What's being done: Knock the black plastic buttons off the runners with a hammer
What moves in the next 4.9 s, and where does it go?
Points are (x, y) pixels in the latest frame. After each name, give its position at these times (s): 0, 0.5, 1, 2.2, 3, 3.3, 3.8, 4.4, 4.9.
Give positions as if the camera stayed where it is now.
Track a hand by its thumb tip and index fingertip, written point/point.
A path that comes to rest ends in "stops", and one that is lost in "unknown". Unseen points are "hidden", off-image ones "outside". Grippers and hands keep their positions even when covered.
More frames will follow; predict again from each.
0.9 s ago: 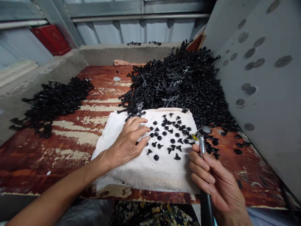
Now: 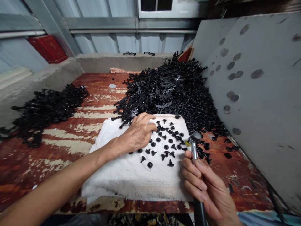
small mallet with yellow and black faces: (197, 173) (197, 172) (196, 170) (196, 175) (181, 190) (179, 200) (159, 225) (179, 203) (178, 199)
black plastic cross-linked runner: hidden hidden hidden (112, 105) (141, 197) (146, 204) (125, 204) (111, 173) (113, 170)
left hand: (146, 131)/(154, 133) (151, 132)/(153, 134) (129, 113)/(132, 114) (111, 111)/(111, 103) (152, 190)/(148, 169) (139, 184)/(135, 165) (128, 193)/(133, 186) (127, 164)/(121, 167) (129, 159)/(123, 165)
right hand: (196, 161)/(189, 155) (197, 161)/(190, 156) (197, 161)/(189, 157) (197, 165)/(190, 159) (173, 183)/(168, 165) (161, 186)/(166, 185) (143, 215)/(148, 206) (168, 192)/(168, 185) (168, 187)/(169, 183)

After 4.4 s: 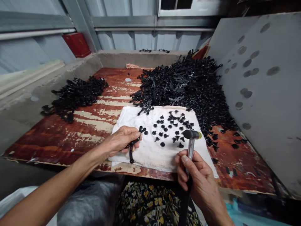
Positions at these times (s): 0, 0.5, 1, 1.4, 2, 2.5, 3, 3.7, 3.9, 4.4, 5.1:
small mallet with yellow and black faces: (189, 164) (188, 163) (188, 163) (188, 163) (177, 151) (166, 136) (165, 137) (159, 133) (159, 134) (166, 133) (188, 144)
black plastic cross-linked runner: (134, 142) (135, 141) (135, 141) (135, 141) (133, 140) (132, 140) (131, 138) (139, 146) (147, 142) (139, 134) (143, 131)
left hand: (147, 136)/(140, 141) (148, 134)/(141, 140) (147, 134)/(141, 140) (148, 134)/(141, 140) (143, 134)/(138, 140) (142, 135)/(135, 140) (144, 135)/(136, 139) (147, 140)/(137, 147) (146, 141)/(142, 145) (145, 130)/(146, 135) (153, 129)/(147, 127)
right hand: (182, 155)/(180, 155) (181, 154)/(180, 155) (181, 154)/(180, 155) (180, 154)/(179, 155) (175, 152)/(167, 134) (171, 140)/(156, 123) (171, 141)/(151, 124) (152, 132)/(154, 136) (152, 136)/(154, 137) (152, 128)/(158, 132) (179, 138)/(180, 142)

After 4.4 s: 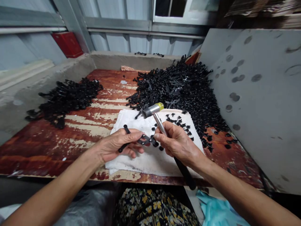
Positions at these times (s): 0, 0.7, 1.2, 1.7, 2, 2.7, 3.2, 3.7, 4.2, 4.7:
small mallet with yellow and black faces: (166, 138) (187, 148) (189, 149) (188, 149) (183, 147) (176, 143) (175, 143) (183, 138) (189, 145) (198, 159)
black plastic cross-linked runner: (140, 140) (142, 135) (144, 135) (144, 135) (140, 135) (143, 136) (143, 136) (143, 136) (140, 138) (155, 161)
left hand: (147, 136)/(145, 140) (152, 133)/(146, 132) (150, 133)/(146, 131) (150, 133)/(146, 131) (148, 133)/(144, 130) (150, 133)/(146, 130) (148, 135)/(145, 130) (149, 136)/(146, 131) (147, 138)/(144, 134) (165, 154)/(156, 161)
right hand: (153, 133)/(159, 136) (179, 141)/(180, 146) (180, 143)/(180, 146) (180, 144)/(180, 148) (180, 144)/(172, 138) (180, 145)/(165, 132) (180, 146)/(163, 132) (184, 144)/(168, 126) (187, 147)/(175, 132) (192, 156)/(183, 142)

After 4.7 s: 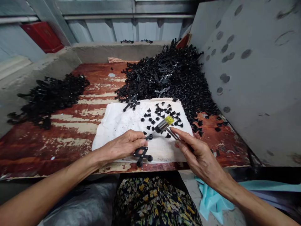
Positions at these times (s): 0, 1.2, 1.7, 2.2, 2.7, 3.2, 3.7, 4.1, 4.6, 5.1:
small mallet with yellow and black faces: (183, 144) (181, 143) (173, 144) (178, 142) (168, 147) (163, 149) (166, 140) (173, 141) stops
black plastic cross-linked runner: (142, 151) (143, 148) (142, 149) (142, 149) (145, 154) (139, 148) (128, 152) (133, 149) (137, 145) (139, 144)
left hand: (150, 143)/(143, 151) (148, 141)/(139, 148) (146, 140)/(138, 147) (146, 140)/(137, 147) (146, 141)/(141, 146) (147, 141)/(139, 152) (141, 146)/(130, 152) (143, 146)/(132, 151) (149, 141)/(139, 146) (150, 140)/(139, 146)
right hand: (179, 142)/(169, 129) (179, 144)/(167, 130) (180, 149)/(160, 132) (180, 150)/(164, 131) (159, 141)/(161, 143) (155, 143)/(157, 148) (168, 142)/(154, 130) (171, 140)/(160, 131) (172, 140)/(162, 131) (172, 140)/(163, 131)

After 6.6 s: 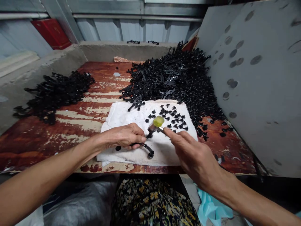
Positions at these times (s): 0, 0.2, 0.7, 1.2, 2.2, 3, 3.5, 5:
small mallet with yellow and black faces: (176, 141) (176, 142) (178, 142) (183, 141) (186, 141) (181, 143) (179, 142) (178, 133)
black plastic cross-linked runner: (140, 144) (140, 144) (140, 144) (73, 72) (97, 87) stops
black plastic cross-linked runner: (136, 105) (136, 105) (136, 105) (136, 105) (161, 138) (156, 148) (139, 122) (139, 121)
left hand: (151, 142)/(137, 146) (151, 142)/(137, 147) (151, 143)/(138, 148) (92, 80)/(86, 85) (160, 141)/(153, 135) (167, 145)/(160, 144) (145, 119)/(139, 118) (143, 118)/(139, 115)
right hand: (181, 147)/(164, 126) (181, 147)/(163, 128) (180, 147)/(163, 129) (182, 133)/(175, 127) (178, 133)/(178, 140) (169, 137)/(172, 141) (171, 134)/(172, 138) (173, 132)/(165, 117)

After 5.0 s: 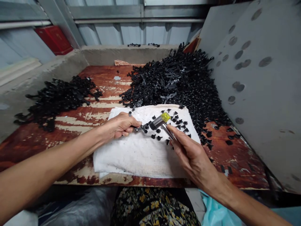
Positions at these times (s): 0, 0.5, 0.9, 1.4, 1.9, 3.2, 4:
small mallet with yellow and black faces: (179, 144) (175, 129) (169, 135) (175, 125) (169, 133) (188, 154) (187, 154)
black plastic cross-linked runner: (139, 128) (140, 127) (139, 126) (140, 127) (139, 129) (141, 134) (140, 134)
left hand: (142, 126)/(137, 123) (141, 125)/(137, 123) (141, 125)/(137, 123) (141, 125)/(136, 123) (142, 126)/(137, 123) (143, 134)/(140, 133) (144, 134)/(143, 134)
right hand: (174, 143)/(165, 127) (172, 133)/(158, 118) (172, 134)/(155, 120) (175, 129)/(161, 112) (172, 133)/(157, 120) (183, 147)/(176, 133) (183, 148)/(176, 133)

